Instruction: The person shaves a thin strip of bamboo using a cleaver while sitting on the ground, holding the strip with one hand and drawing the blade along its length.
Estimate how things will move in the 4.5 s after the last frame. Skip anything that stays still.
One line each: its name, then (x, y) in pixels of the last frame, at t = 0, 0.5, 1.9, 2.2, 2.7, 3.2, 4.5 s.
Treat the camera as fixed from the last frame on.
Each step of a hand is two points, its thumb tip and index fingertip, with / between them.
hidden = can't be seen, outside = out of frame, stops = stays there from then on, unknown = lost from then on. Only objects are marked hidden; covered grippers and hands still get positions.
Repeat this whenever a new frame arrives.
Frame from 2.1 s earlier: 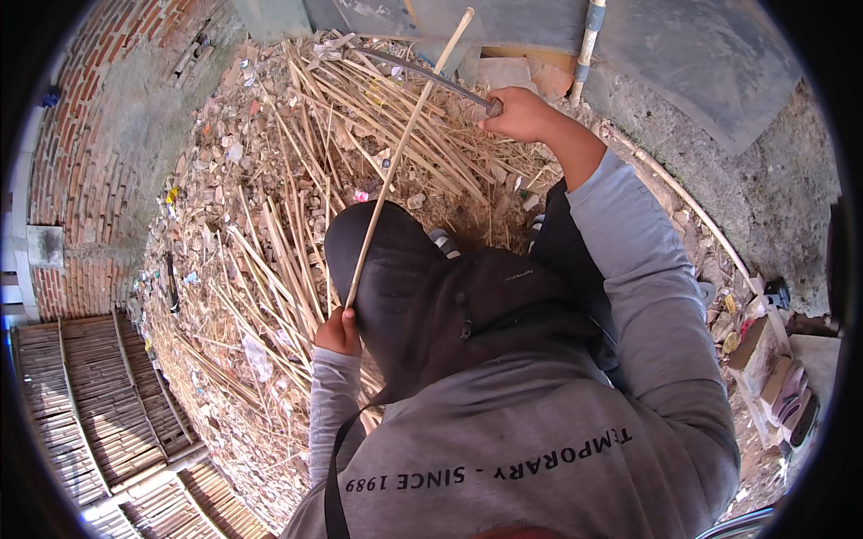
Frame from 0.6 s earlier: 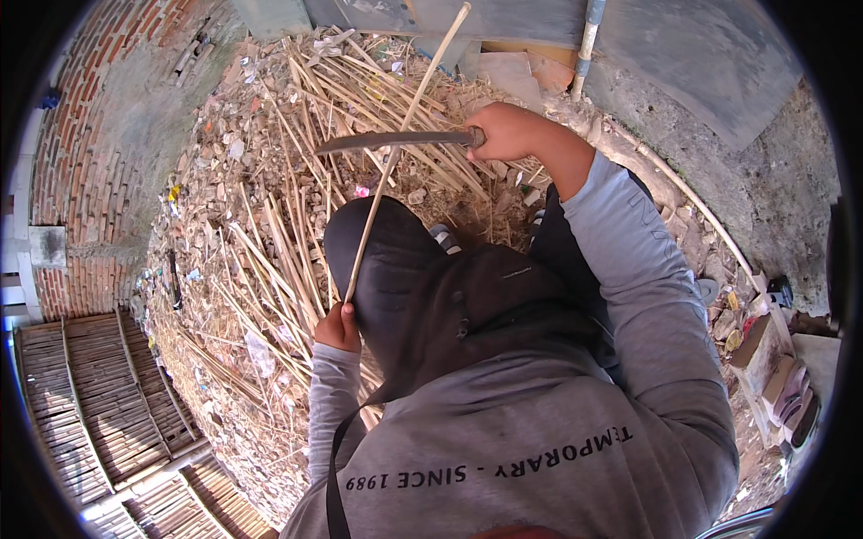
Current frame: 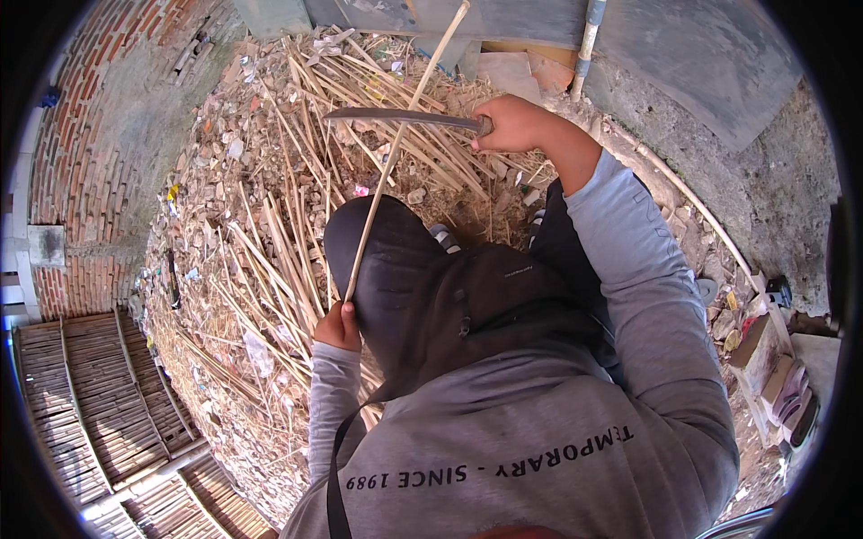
long steel cleaver: (409, 116) (403, 131) (411, 109) (403, 131) (399, 145) (405, 120) (404, 117)
right hand: (477, 148)/(478, 126) (474, 154)/(471, 132) (472, 146)/(475, 128) (472, 158)/(471, 137) (472, 162)/(471, 144) (475, 150)/(473, 130) (471, 154)/(472, 131)

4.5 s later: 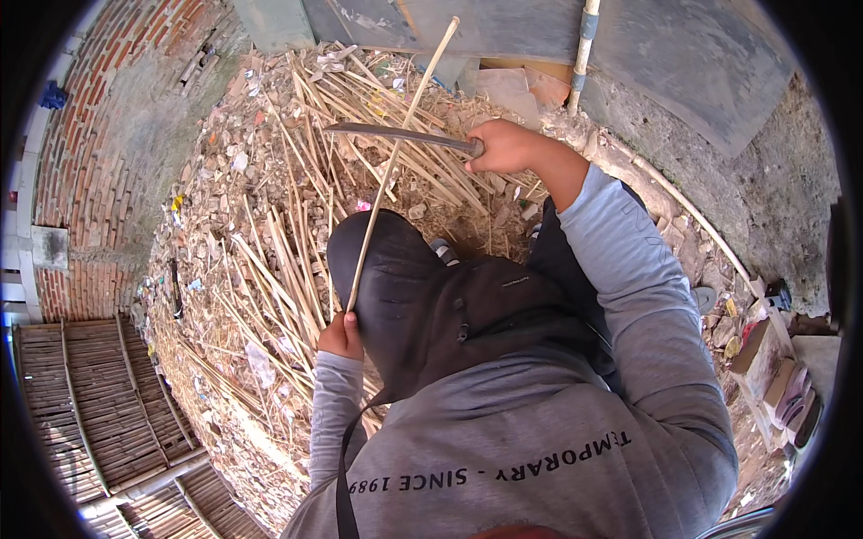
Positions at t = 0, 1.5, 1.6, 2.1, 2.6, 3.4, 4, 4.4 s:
long steel cleaver: (406, 133) (397, 148) (397, 149) (402, 148) (413, 120) (401, 163) (396, 165) (410, 128)
right hand: (470, 169)/(471, 147) (466, 175)/(469, 158) (467, 173)/(469, 156) (470, 171)/(469, 154) (480, 158)/(478, 140) (470, 178)/(470, 158) (469, 182)/(467, 164) (475, 164)/(473, 145)

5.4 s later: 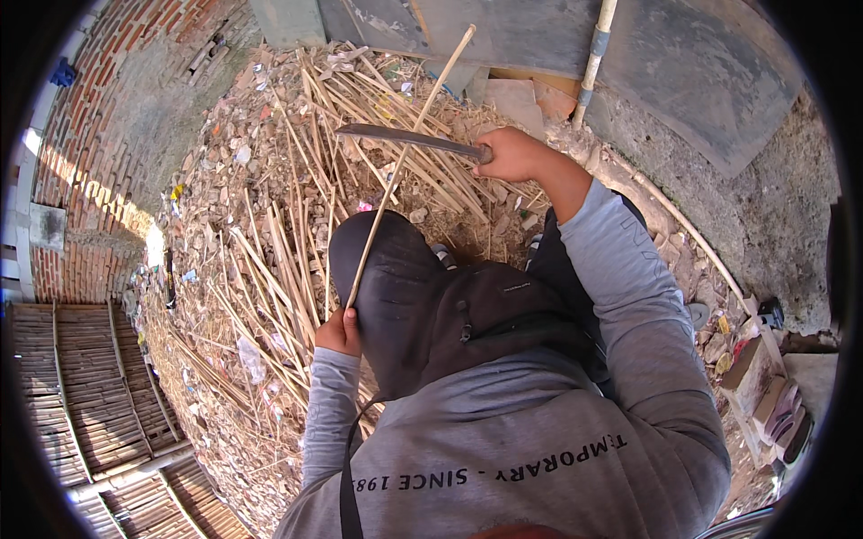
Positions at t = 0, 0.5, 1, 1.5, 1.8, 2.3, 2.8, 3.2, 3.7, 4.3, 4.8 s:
long steel cleaver: (414, 137) (412, 137) (419, 133) (424, 127) (439, 109) (437, 127) (416, 156) (426, 131) (435, 128) (409, 170) (412, 166)
right hand: (476, 174)/(480, 154) (475, 173)/(478, 152) (479, 170)/(482, 151) (484, 168)/(482, 150) (486, 164)/(490, 145) (488, 172)/(490, 153) (481, 186)/(481, 164) (485, 178)/(486, 158) (487, 179)/(492, 158) (478, 198)/(477, 175) (479, 195)/(479, 174)

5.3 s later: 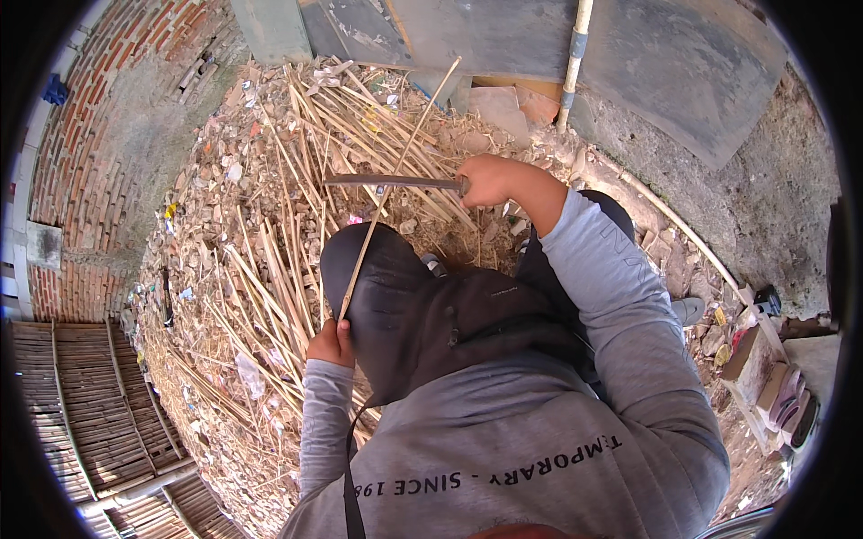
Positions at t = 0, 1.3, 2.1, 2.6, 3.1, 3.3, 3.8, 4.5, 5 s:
long steel cleaver: (396, 181) (404, 155) (402, 152) (401, 152) (400, 151) (398, 150) (394, 161) (385, 190) (381, 185)
right hand: (464, 208)/(461, 184) (463, 197)/(466, 170) (463, 196)/(465, 169) (462, 193)/(463, 169) (461, 192)/(463, 170) (459, 190)/(461, 167) (461, 199)/(459, 176) (456, 204)/(455, 189) (450, 192)/(454, 176)

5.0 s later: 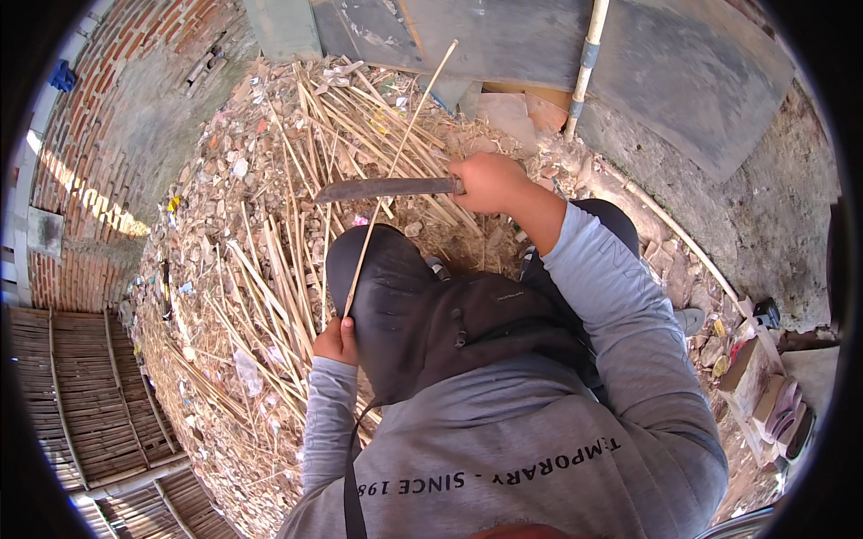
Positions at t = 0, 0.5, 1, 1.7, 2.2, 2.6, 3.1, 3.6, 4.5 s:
long steel cleaver: (390, 187) (394, 182) (403, 157) (398, 173) (398, 174) (398, 175) (397, 174) (398, 174) (400, 167)

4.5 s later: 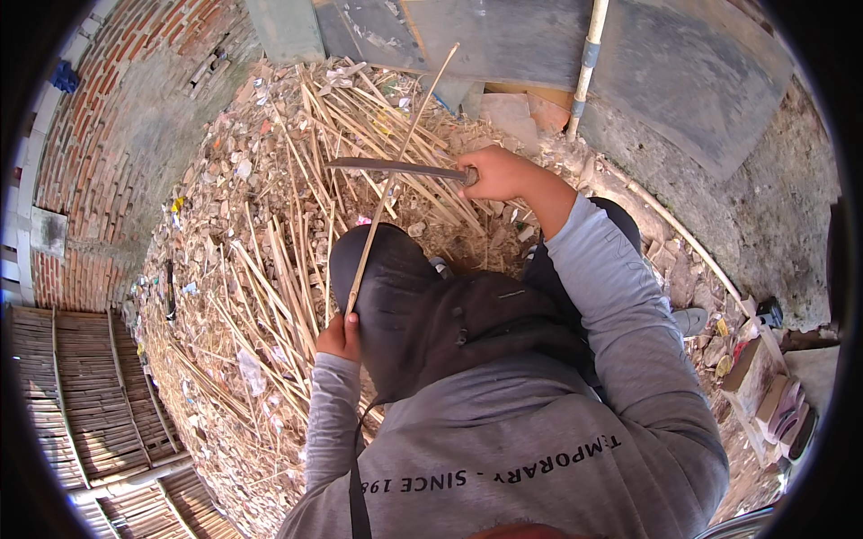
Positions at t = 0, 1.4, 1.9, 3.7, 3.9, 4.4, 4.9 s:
long steel cleaver: (403, 167) (401, 188) (398, 179) (414, 147) (388, 208) (386, 206) (395, 193)
right hand: (460, 192)/(468, 175) (466, 203)/(467, 185) (463, 193)/(467, 177) (474, 181)/(474, 169) (463, 207)/(464, 194) stops

